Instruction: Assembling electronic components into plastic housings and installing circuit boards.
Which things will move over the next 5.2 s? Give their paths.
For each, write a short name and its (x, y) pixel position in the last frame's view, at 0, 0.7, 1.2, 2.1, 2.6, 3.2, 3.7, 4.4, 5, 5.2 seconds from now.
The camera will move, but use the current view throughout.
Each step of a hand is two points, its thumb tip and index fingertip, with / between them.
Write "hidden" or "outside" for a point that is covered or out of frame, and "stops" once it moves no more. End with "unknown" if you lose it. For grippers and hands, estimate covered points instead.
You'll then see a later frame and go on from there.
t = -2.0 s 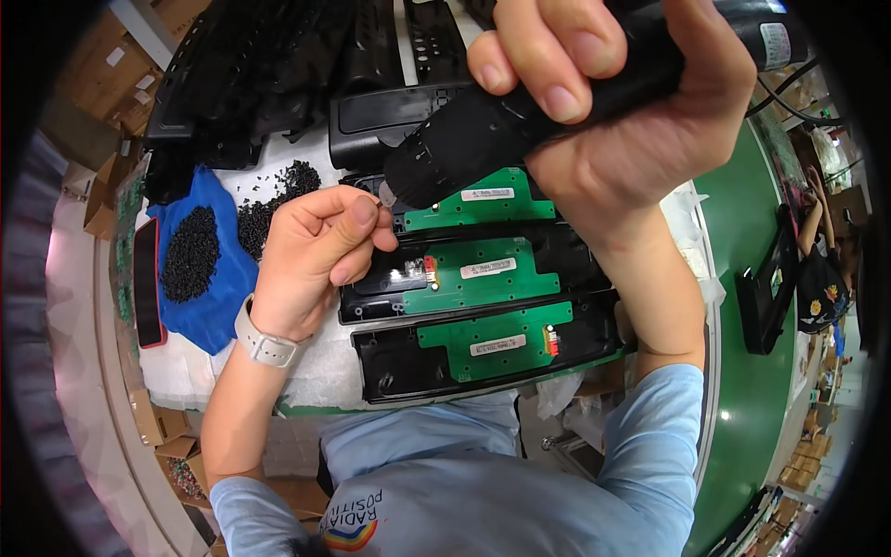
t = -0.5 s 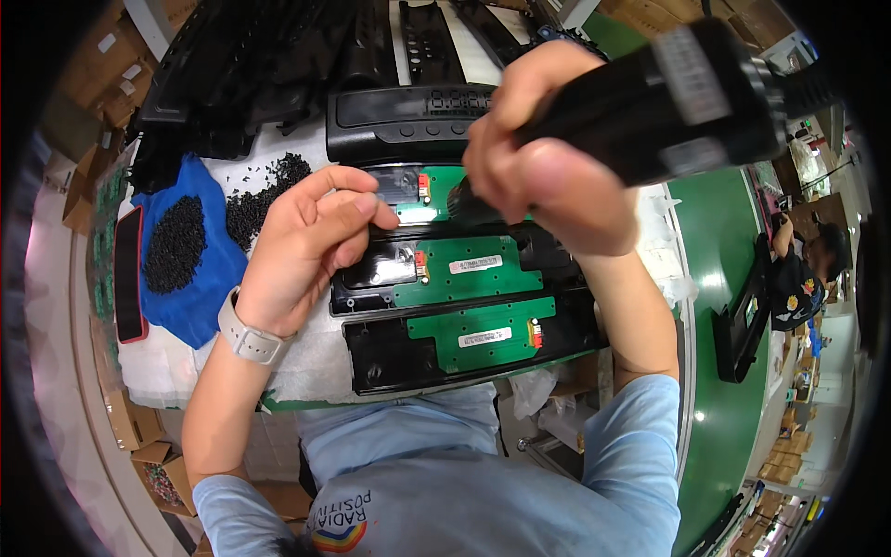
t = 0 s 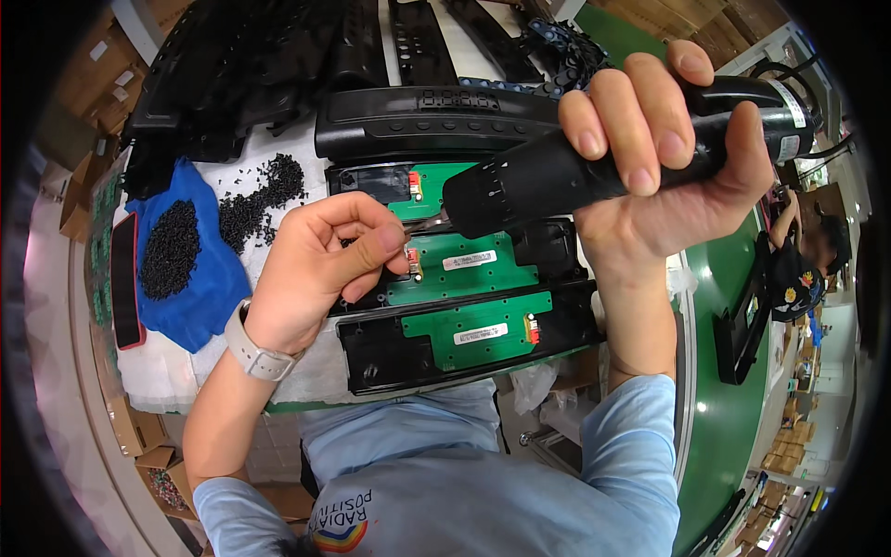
black electric screwdriver: (620, 156) (635, 185) (636, 155) (604, 119) (623, 185) (623, 208) (670, 182) (631, 180) (669, 182) (663, 201)
left hand: (396, 229)/(399, 236) (398, 242)/(399, 250) (379, 220)/(398, 222) (329, 208)/(353, 220) (384, 249)/(383, 252) (389, 254)/(390, 261) (302, 195)/(338, 186) (294, 179)/(316, 174) (316, 180)/(342, 197) (353, 212)/(364, 215)
right hand: (777, 144)/(709, 78) (793, 209)/(730, 107) (721, 120)/(675, 70) (529, 104)/(535, 112) (735, 139)/(699, 83) (729, 158)/(685, 106) (721, 165)/(670, 106) (545, 201)/(545, 159) (741, 174)/(703, 116) (779, 211)/(747, 142)

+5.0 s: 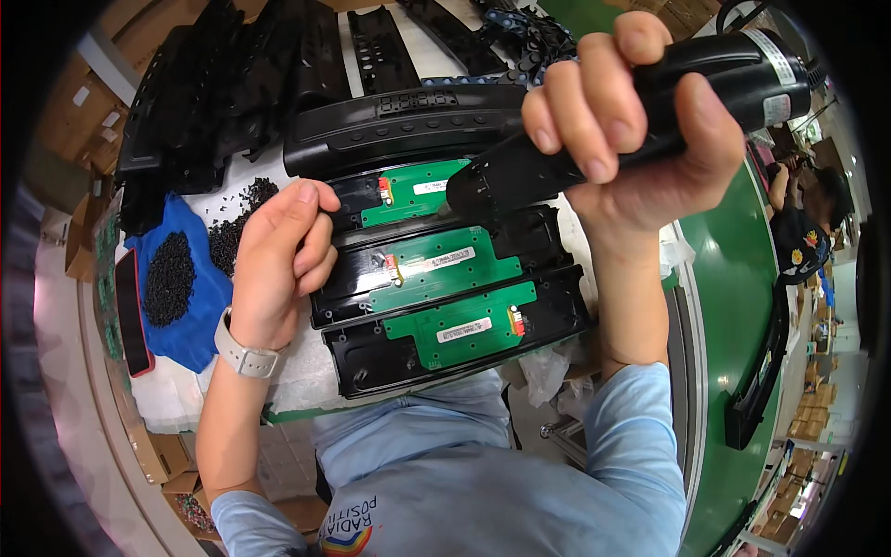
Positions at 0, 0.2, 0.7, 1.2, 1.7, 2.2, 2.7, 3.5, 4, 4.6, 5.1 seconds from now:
black electric screwdriver: (626, 128) (616, 151) (597, 162) (592, 118) (516, 35) (498, 40) hidden hidden (541, 54) (486, 39) (490, 39)
left hand: (309, 187)/(336, 200) (342, 213)/(354, 214) (373, 237)/(388, 227) (326, 199)/(375, 203) (320, 203)/(344, 195) (347, 199)/(372, 214) (369, 196)/(385, 213) (391, 200)/(412, 228) (368, 184)/(393, 194) (362, 195)/(389, 188) (381, 188)/(406, 215)
right hand: (719, 103)/(643, 41) (775, 141)/(697, 52) (743, 145)/(664, 66) (697, 60)/(643, 18) outside/(485, 18) (451, 19)/(460, 33) unknown

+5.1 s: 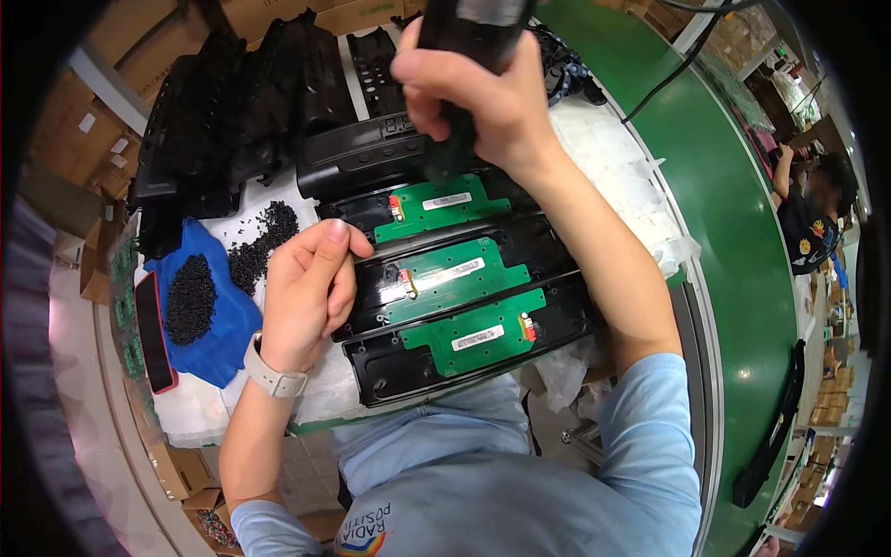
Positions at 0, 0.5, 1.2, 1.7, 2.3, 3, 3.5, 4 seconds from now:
black electric screwdriver: (466, 63) (570, 139) (605, 112) (620, 101) (612, 100) (587, 176) (574, 159) (574, 148)
left hand: (335, 222)/(362, 249) (359, 243)/(375, 235) (368, 236)/(393, 224) (313, 222)/(340, 207) (338, 224)/(368, 227) (367, 251)/(378, 239) (396, 275)/(388, 250) (407, 280)/(407, 252)
right hand: (396, 60)/(414, 82) (666, 38)/outside unknown

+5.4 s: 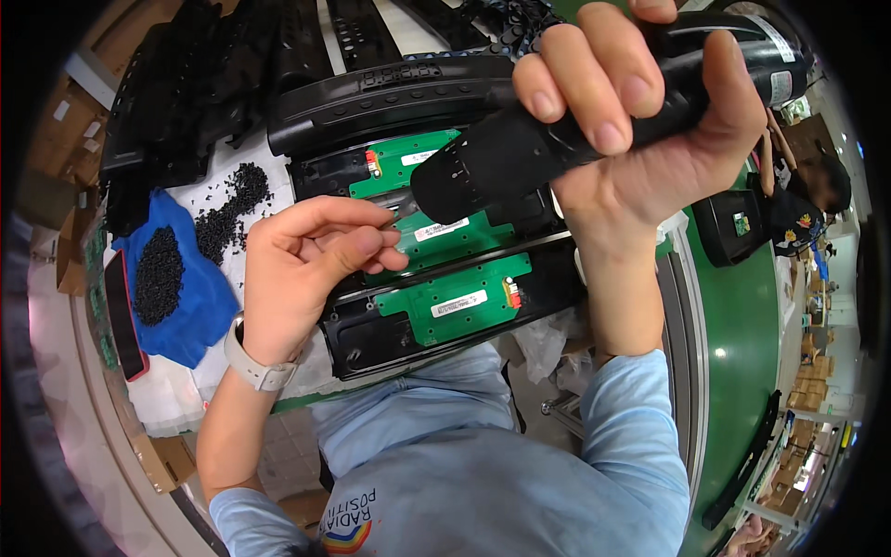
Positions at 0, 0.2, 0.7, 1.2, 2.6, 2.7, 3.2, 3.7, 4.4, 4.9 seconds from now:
black electric screwdriver: (606, 123) (589, 126) (536, 104) (531, 72) (521, 137) (541, 123) (601, 149) (580, 151) (559, 133) (481, 58)
left hand: (370, 226)/(382, 211) (377, 244)/(380, 220) (385, 265)/(382, 247) (326, 197)/(359, 190) (287, 194)/(377, 175) (299, 194)/(373, 184) (370, 231)/(377, 224) (379, 250)/(372, 239) (378, 246)/(367, 235) (297, 202)/(320, 173)
right hand: (740, 59)/outside (713, 39)/outside outside (445, 21)/(453, 61) (714, 83)/outside (763, 96)/outside (807, 158)/(715, 1) (776, 109)/outside (698, 44)/outside (365, 59)/(376, 58)

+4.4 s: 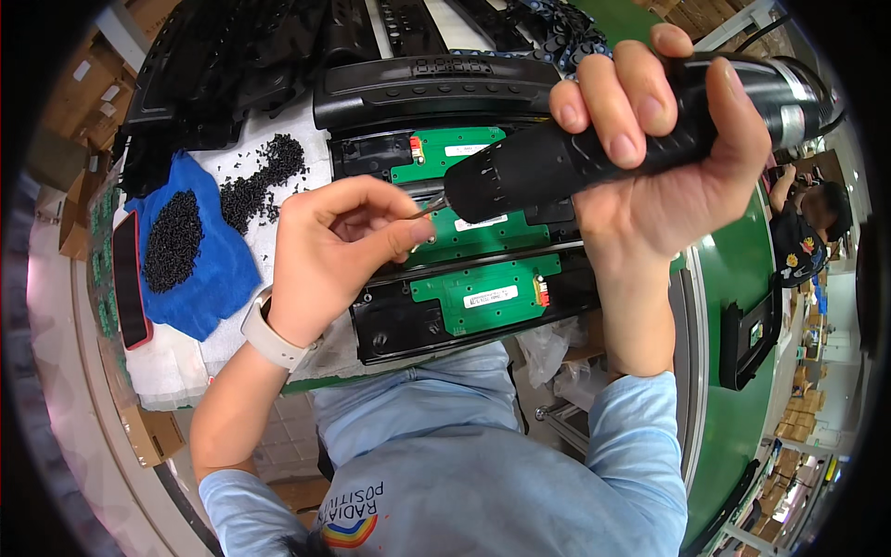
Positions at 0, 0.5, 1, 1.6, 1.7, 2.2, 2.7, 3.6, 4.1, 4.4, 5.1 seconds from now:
black electric screwdriver: (626, 142) (573, 67) (525, 63) (596, 134) (607, 134) (637, 148) (628, 143) (589, 109) (673, 222) (695, 310) (685, 287)
left hand: (425, 233)/(414, 221) (347, 180)/(374, 154) (344, 158)/(360, 154) (364, 168)/(433, 180) (383, 178)/(420, 184) (405, 204)/(412, 202) (419, 235)/(417, 220) (424, 246)/(417, 228) (318, 153)/(318, 138) (274, 155)/(265, 144) (303, 134)/(327, 134)
right hand: (741, 84)/(682, 26) (474, 46)/(471, 48) (392, 96)/(418, 111) (780, 131)/outside (805, 154)/(697, 18) (804, 161)/(749, 81) (753, 96)/(689, 39) (470, 129)/(479, 111) (748, 302)/(689, 150) (748, 377)/(725, 251) (771, 320)/(735, 221)

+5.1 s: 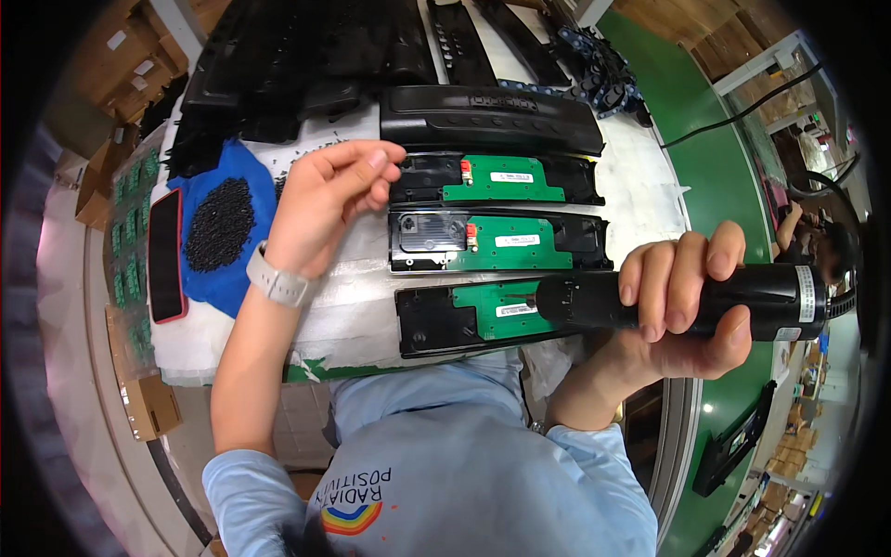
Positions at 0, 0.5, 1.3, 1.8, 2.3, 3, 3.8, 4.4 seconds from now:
black electric screwdriver: (682, 302) (644, 264) (617, 274) (608, 275) (602, 277) (598, 238) (599, 245) (629, 231)
left hand: (383, 151)/(401, 153) (453, 255)/(458, 240) (461, 276)/(462, 259) (452, 278)/(460, 264) (448, 285)/(459, 271) (458, 245)/(457, 229) (455, 239)/(469, 228) (451, 240)/(468, 211)
right hand: (746, 329)/(723, 255) (770, 314)/(753, 242) (726, 344)/(710, 267) (702, 350)/(697, 270) (687, 349)/(680, 249) (649, 325)/(630, 208) (599, 329)/(613, 231) (742, 262)/(724, 200)

